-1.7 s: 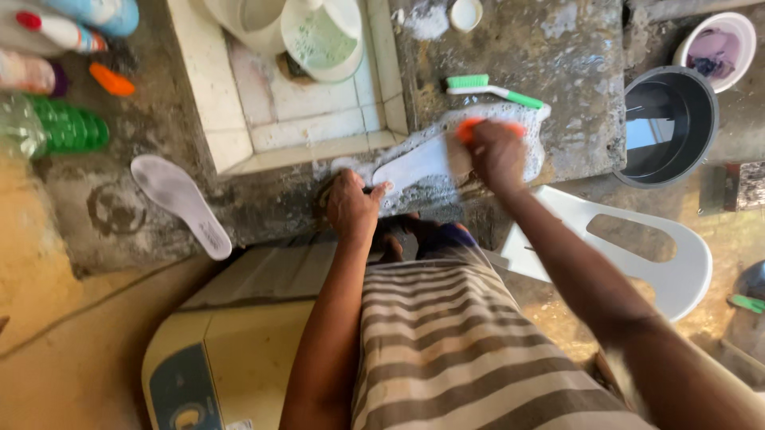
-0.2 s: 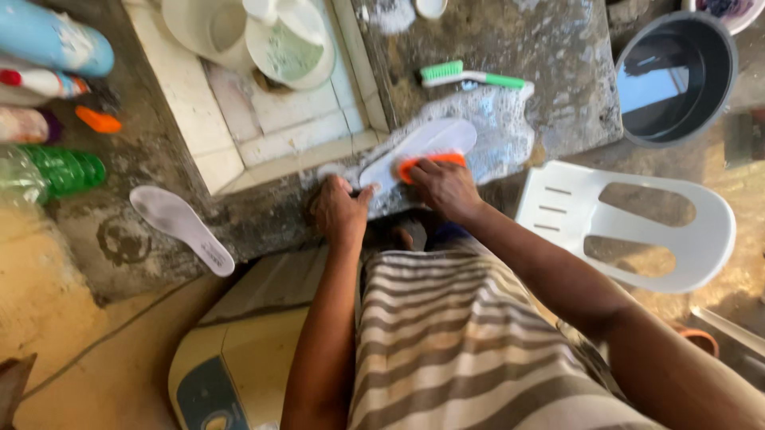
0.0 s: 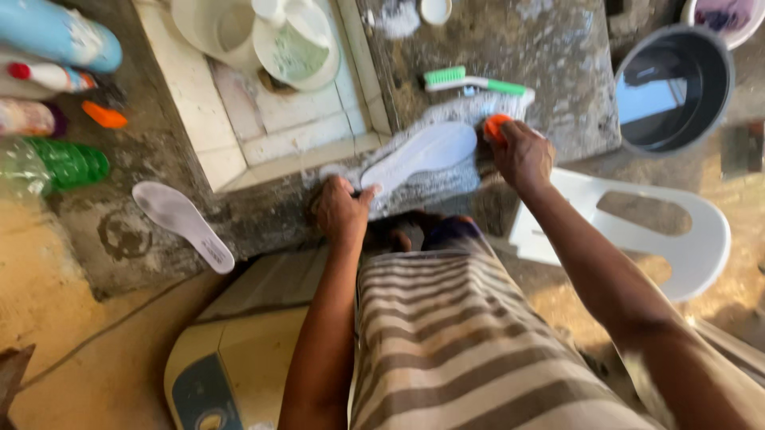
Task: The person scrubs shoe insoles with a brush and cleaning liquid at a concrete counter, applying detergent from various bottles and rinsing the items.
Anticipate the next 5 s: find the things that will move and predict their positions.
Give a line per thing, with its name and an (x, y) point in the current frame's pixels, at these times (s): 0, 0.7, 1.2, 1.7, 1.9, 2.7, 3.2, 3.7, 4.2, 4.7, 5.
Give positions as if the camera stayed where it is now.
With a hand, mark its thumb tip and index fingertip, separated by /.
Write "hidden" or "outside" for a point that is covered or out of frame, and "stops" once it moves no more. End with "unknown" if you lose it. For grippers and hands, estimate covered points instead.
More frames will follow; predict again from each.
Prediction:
orange scrub brush: (502, 130) (535, 129) (553, 151) (538, 140) (469, 153) (428, 191) (519, 155) (520, 157) (520, 160) stops
white shoe insole: (421, 154) (426, 155) (454, 153) (414, 133) (412, 179) (399, 197) (370, 194) (181, 222) (244, 237) stops
white shoe insole with printed logo: (183, 223) (183, 223) (183, 223) (183, 223) (183, 223) (183, 223) (183, 223) (183, 223) (218, 239) (287, 228) (303, 225)
left hand: (377, 194)/(348, 195) (384, 188)/(360, 186) (463, 153)/(450, 124) (385, 156)/(379, 152) (378, 198)/(377, 197) (371, 208)/(363, 206) (334, 224)/(340, 220) (186, 262)/(191, 252) (240, 267)/(237, 271) (313, 246)/(326, 242) (332, 246)/(323, 248)
right hand: (488, 144)/(495, 145) (524, 132)/(539, 138) (549, 153)/(555, 164) (529, 143)/(536, 151) (463, 169)/(469, 163) (427, 204)/(421, 189) (506, 161)/(520, 160) (513, 160)/(530, 174) stops

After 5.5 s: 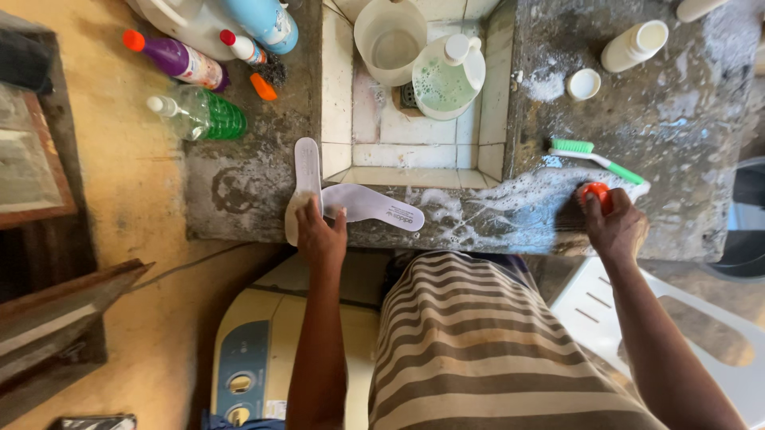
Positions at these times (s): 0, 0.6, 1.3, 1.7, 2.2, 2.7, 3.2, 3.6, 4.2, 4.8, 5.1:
orange scrub brush: (594, 198) (465, 119) (417, 39) (429, 72) (410, 66) (459, 165) (469, 200) (419, 202) (489, 216) (516, 179) (501, 178)
white shoe insole: (306, 189) (306, 180) (294, 176) stops
white shoe insole with printed logo: (373, 207) (374, 204) (397, 209) (397, 209) (402, 209) (396, 192) (421, 215) (432, 215) (427, 212) (440, 186) (440, 185)
left hand: (342, 212)/(315, 199) (356, 219)/(327, 181) (349, 197)/(348, 189) (345, 193)/(343, 188) (366, 194)/(356, 197) (362, 196)/(360, 186) (386, 190)/(383, 179) (387, 189)/(378, 164) (384, 187)/(377, 161) (444, 201)/(419, 170) (434, 203)/(412, 170)
right hand: (590, 195)/(603, 212) (467, 137)/(467, 117) (422, 70)/(423, 52) (419, 67)/(425, 73) (406, 71)/(414, 64) (449, 178)/(463, 165) (463, 209)/(475, 204) (426, 217)/(426, 200) (485, 226)/(491, 218) (508, 188)/(522, 189) (485, 185)/(501, 184)

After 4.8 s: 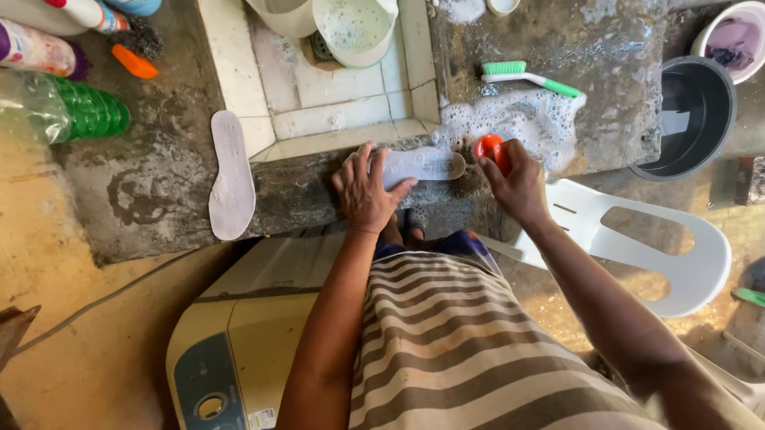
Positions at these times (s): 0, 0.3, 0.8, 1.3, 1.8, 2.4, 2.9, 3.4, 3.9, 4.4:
orange scrub brush: (490, 152) (473, 151) (412, 167) (418, 167) (466, 157) (401, 172) (462, 149) (436, 146) (392, 162) (440, 148)
left hand: (415, 184)/(384, 151) (405, 187)/(376, 153) (401, 184)/(376, 150) (397, 185)/(373, 149) (391, 192)/(380, 157) (388, 190)/(377, 152) (388, 188)/(376, 152) (387, 188)/(374, 154) (389, 188)/(373, 151) (383, 190)/(368, 154)
right hand: (483, 162)/(497, 162) (457, 161)/(473, 157) (420, 180)/(430, 163) (415, 184)/(430, 165) (443, 179)/(459, 158) (411, 178)/(420, 164) (445, 170)/(460, 153) (426, 177)/(442, 153) (404, 188)/(416, 152) (428, 174)/(444, 146)

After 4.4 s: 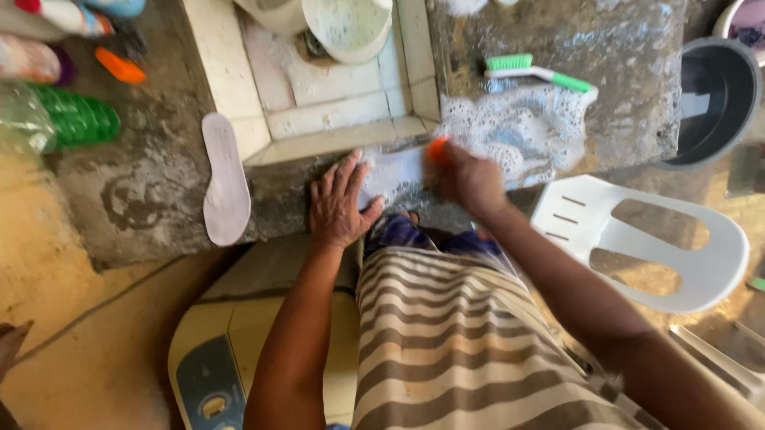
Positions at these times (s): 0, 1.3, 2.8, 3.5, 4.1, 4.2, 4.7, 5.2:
orange scrub brush: (440, 153) (425, 151) (438, 147) (452, 141) (386, 172) (405, 167) (442, 148) (550, 195)
left hand: (382, 198)/(366, 162) (379, 196)/(366, 160) (382, 193)/(363, 156) (376, 194)/(359, 157) (379, 195)/(358, 158) (377, 195)/(358, 159) (379, 194)/(357, 161) (444, 165)/(432, 141)
right hand: (428, 179)/(444, 151) (425, 172)/(438, 160) (429, 168)/(444, 158) (430, 157)/(444, 147) (393, 189)/(398, 166) (406, 187)/(416, 168) (440, 159)/(438, 156) (553, 185)/(550, 197)

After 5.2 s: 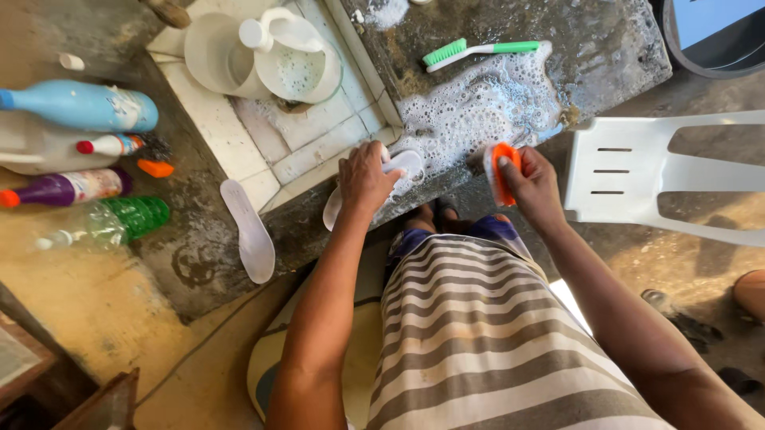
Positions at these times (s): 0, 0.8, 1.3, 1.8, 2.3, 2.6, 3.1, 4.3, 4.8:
orange scrub brush: (504, 171) (454, 159) (367, 192) (370, 173) (379, 187) (377, 183) (412, 133) (393, 177) (412, 146)
white shoe insole with printed logo: (373, 185) (379, 170) (353, 186) (368, 179) (376, 169) (375, 162) (378, 169) (380, 160) (381, 167)
left hand: (401, 174)/(383, 157) (344, 196)/(341, 188) (344, 215)/(329, 211) (345, 216)/(328, 216) (357, 208)/(347, 202) (363, 203)/(348, 201) (365, 200)/(347, 200) (369, 191)/(351, 195) (367, 193)/(350, 198)
right hand: (503, 160)/(507, 171) (448, 165)/(460, 168) (387, 193)/(385, 168) (376, 186)/(387, 173) (399, 190)/(395, 164) (399, 190)/(392, 164) (396, 163)/(413, 144) (401, 178)/(411, 165) (410, 164)/(419, 148)

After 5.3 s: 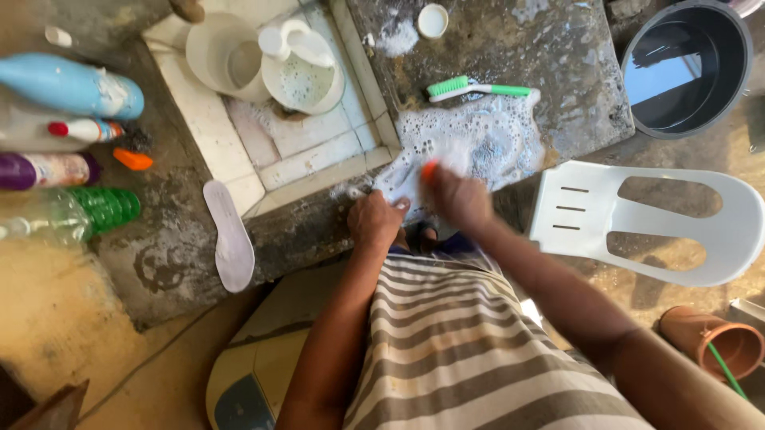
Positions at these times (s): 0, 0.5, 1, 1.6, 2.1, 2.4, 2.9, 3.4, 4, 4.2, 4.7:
orange scrub brush: (432, 173) (436, 182) (469, 151) (411, 197) (448, 148) (415, 173) (428, 149) (459, 134) (447, 141) (442, 144) (439, 161)
left hand: (405, 202)/(384, 204) (404, 207)/(385, 208) (400, 205)/(386, 204) (404, 208)/(385, 207) (405, 201)/(389, 201) (410, 201)/(387, 198) (406, 199)/(389, 198) (403, 198)/(388, 194) (406, 197)/(393, 196) (405, 194)/(393, 195) (384, 180)/(357, 170)
right hand: (435, 185)/(446, 169) (442, 196)/(450, 183) (464, 179)/(471, 163) (426, 198)/(429, 183) (449, 162)/(460, 153) (421, 177)/(433, 166) (432, 159)/(431, 150) (439, 158)/(437, 151) (446, 172)/(439, 163) (446, 171)/(437, 161) (447, 183)/(440, 177)

